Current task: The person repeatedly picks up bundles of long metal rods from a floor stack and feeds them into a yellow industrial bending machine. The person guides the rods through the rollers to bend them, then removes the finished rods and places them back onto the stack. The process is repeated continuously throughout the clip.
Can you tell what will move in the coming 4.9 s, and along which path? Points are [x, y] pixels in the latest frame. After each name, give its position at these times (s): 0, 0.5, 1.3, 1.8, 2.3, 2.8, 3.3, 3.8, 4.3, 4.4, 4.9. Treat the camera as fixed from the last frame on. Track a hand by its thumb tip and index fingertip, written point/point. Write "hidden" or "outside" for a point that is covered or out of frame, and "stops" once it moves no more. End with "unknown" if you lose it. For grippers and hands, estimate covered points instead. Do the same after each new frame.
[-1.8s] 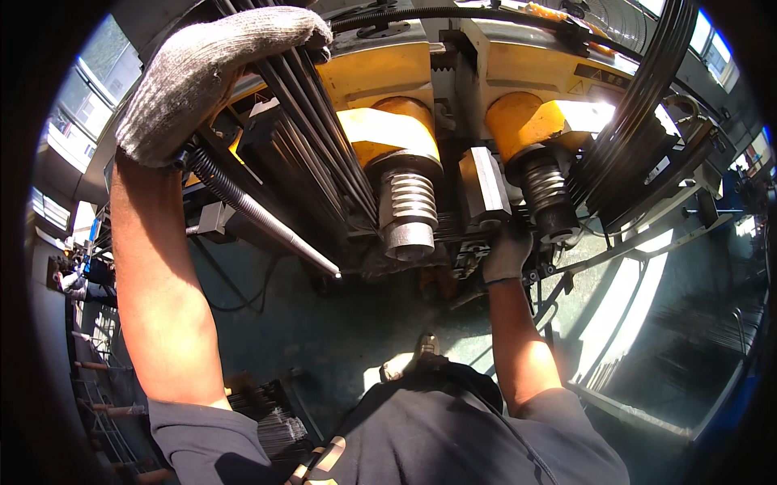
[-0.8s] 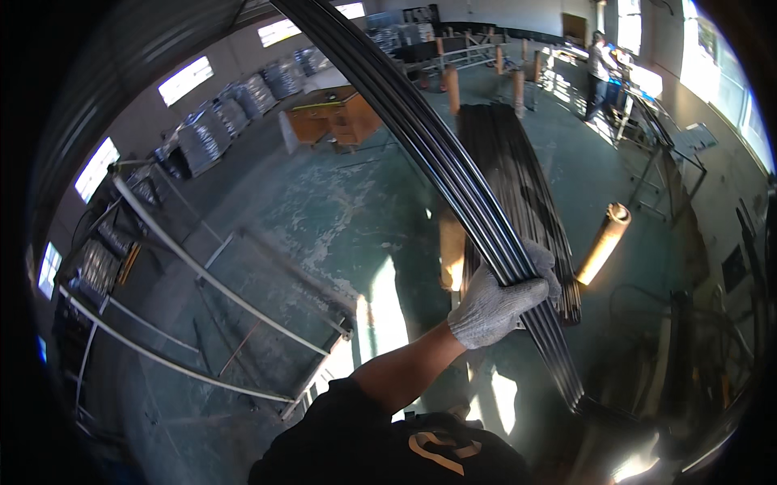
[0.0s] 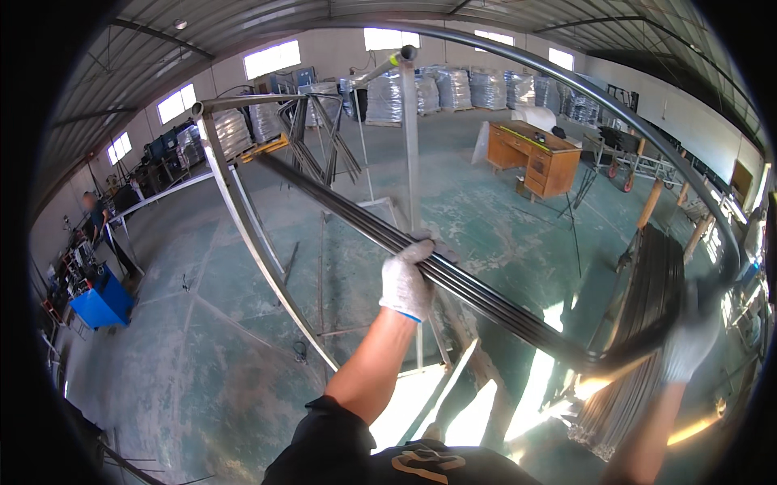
bundle of long dark metal rods: [595, 361] hidden hidden [645, 376] [642, 373] [659, 375] [634, 430] outside hidden hidden hidden
left hand: [422, 247]/[424, 239] [304, 241]/[310, 228] [644, 301]/[643, 298] [654, 323]/[653, 324] [653, 323]/[652, 322] [657, 392]/[665, 389] [648, 412]/[646, 421] unknown
right hand: [693, 282]/[692, 279] [342, 224]/[348, 212] [606, 442]/[625, 448] [614, 428]/[621, 437] [611, 431]/[614, 436] [629, 447]/[623, 457] outside unknown

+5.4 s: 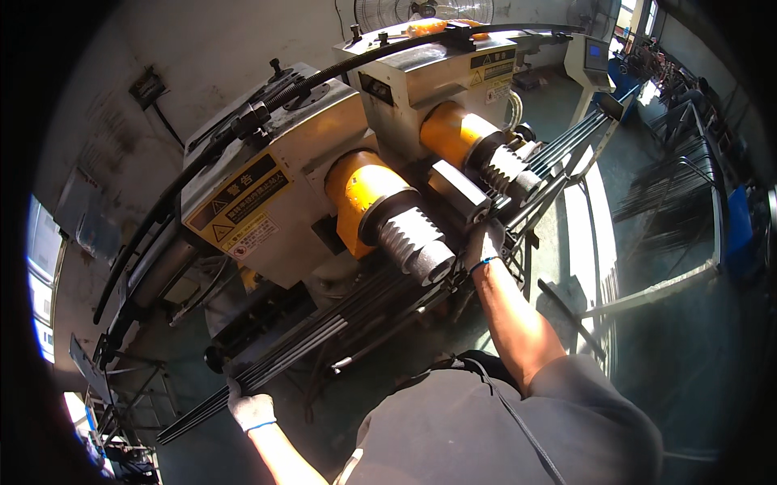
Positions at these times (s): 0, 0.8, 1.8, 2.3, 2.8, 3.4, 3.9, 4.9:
bundle of long dark metal rods: [395, 281] [399, 289] [369, 298] [407, 282] [432, 312] [418, 288] [409, 269] [457, 228]
left hand: [226, 372]/[231, 360] [266, 352]/[277, 347] [180, 419]/[179, 413] [172, 427]/[179, 415] [293, 420]/[283, 406] [282, 373]/[290, 359] [248, 395]/[254, 387] [118, 268]/[118, 248]
right hand: [486, 209]/[478, 206] [492, 218]/[479, 227] [500, 323]/[502, 317] [482, 328]/[481, 340] [478, 309]/[483, 311] [481, 299]/[480, 301] [499, 234]/[496, 228] [476, 193]/[464, 196]

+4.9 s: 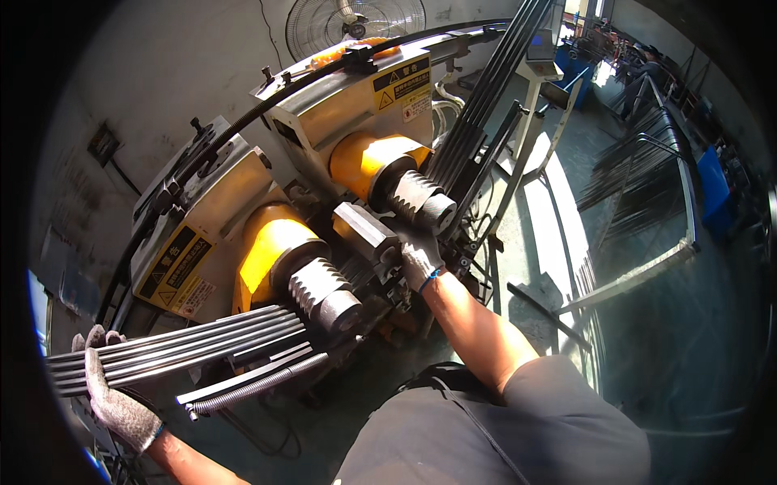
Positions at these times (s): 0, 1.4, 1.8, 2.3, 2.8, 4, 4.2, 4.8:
bundle of long dark metal rods: [370, 267] [398, 271] [366, 280] [360, 285] [347, 279] [355, 355] [440, 461] hidden
left hand: [87, 350]/[85, 332] [154, 185]/[161, 165] [155, 190]/[157, 167] [123, 165]/[139, 150] [134, 197]/[153, 184] [120, 357]/[106, 325] outside unknown
right hand: [390, 224]/[379, 229] [385, 230]/[383, 209] [388, 223]/[385, 208] [385, 236]/[380, 222] [386, 253]/[381, 236] [396, 246]/[386, 246] [426, 271]/[413, 273] outside

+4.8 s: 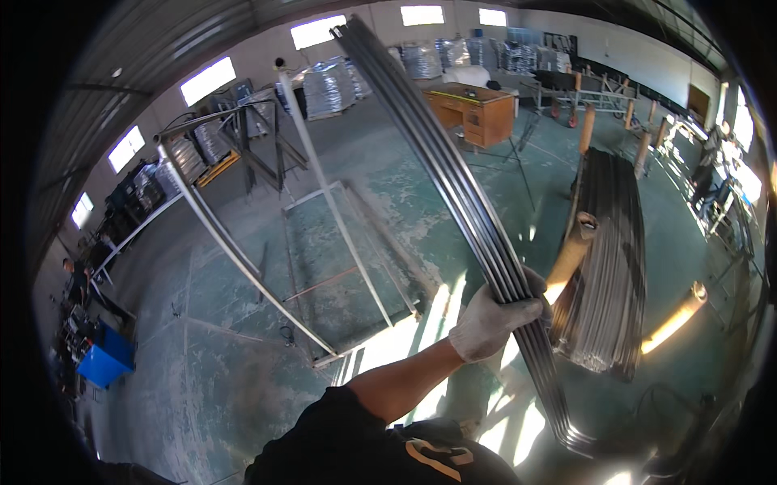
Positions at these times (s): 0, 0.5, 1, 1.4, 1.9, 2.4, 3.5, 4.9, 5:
bundle of long dark metal rods: [552, 400] [394, 230] [200, 186] [326, 135] hidden hidden hidden hidden hidden
bundle of long dark metal rods: hidden hidden hidden hidden [623, 251] [632, 251] [643, 255] hidden hidden
left hand: [540, 305]/[541, 285] [302, 193]/[305, 188] [228, 218]/[238, 209] [398, 205]/[403, 206] [586, 222]/[584, 217] [584, 224]/[584, 220] [589, 304]/[587, 305] unknown
right hand: [657, 436]/[650, 438] [532, 130]/[542, 130] [300, 228]/[303, 219] [524, 334]/[544, 332] [563, 328]/[587, 336] [570, 337]/[577, 342] [585, 410]/[585, 422] unknown

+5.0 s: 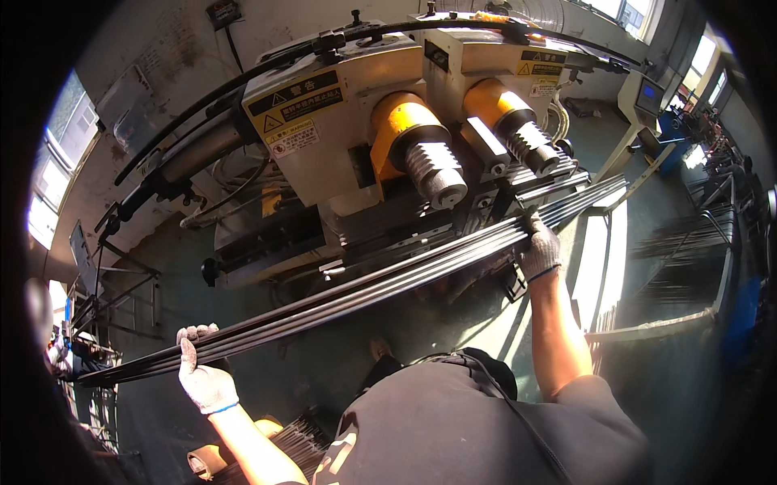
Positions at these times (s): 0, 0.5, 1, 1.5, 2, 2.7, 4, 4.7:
bundle of long dark metal rods: [395, 279] [380, 178] [413, 171] [409, 146] [328, 139] [325, 244] [415, 219] [419, 153]
left hand: [181, 339]/[184, 330] [262, 262]/[266, 276] [232, 257]/[243, 250] [240, 252]/[258, 253] [278, 259]/[279, 295] [159, 315]/[158, 308] [290, 295]/[300, 285] [259, 274]/[267, 259]
right hand: [531, 212]/[521, 211] [504, 176]/[489, 183] [514, 204]/[512, 192] [511, 185]/[501, 191] [514, 223]/[510, 221] [487, 309]/[485, 312] [499, 289]/[502, 288] [501, 216]/[506, 212]

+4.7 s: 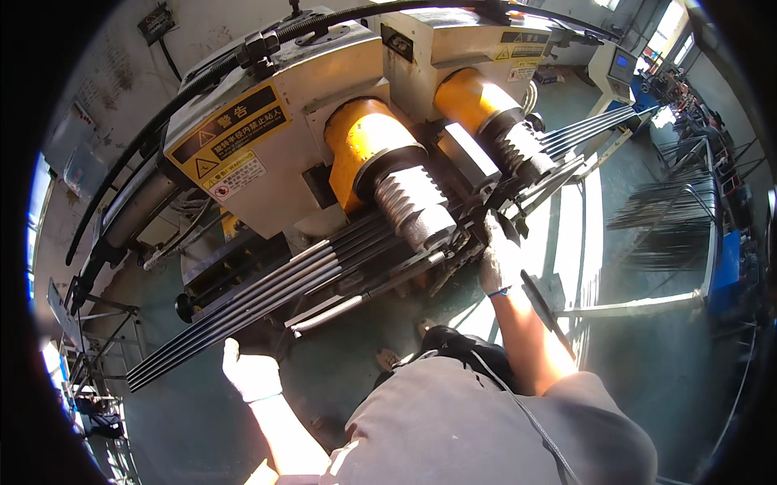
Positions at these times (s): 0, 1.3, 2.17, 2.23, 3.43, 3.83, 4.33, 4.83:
bundle of long dark metal rods: [395, 233] [469, 193] [476, 195] [477, 194] [470, 202] [460, 202] stops
left hand: [231, 335]/[234, 314] [65, 154]/[73, 133] outside outside outside [312, 19]/[310, 28] [224, 16]/[217, 13] [252, 40]/[239, 30]
right hand: [482, 227]/[486, 219] [475, 159]/[470, 153] [473, 167]/[467, 154] [472, 169]/[467, 155] [476, 165]/[468, 152] [463, 187]/[455, 180] [470, 186]/[457, 192] [466, 194]/[456, 195]

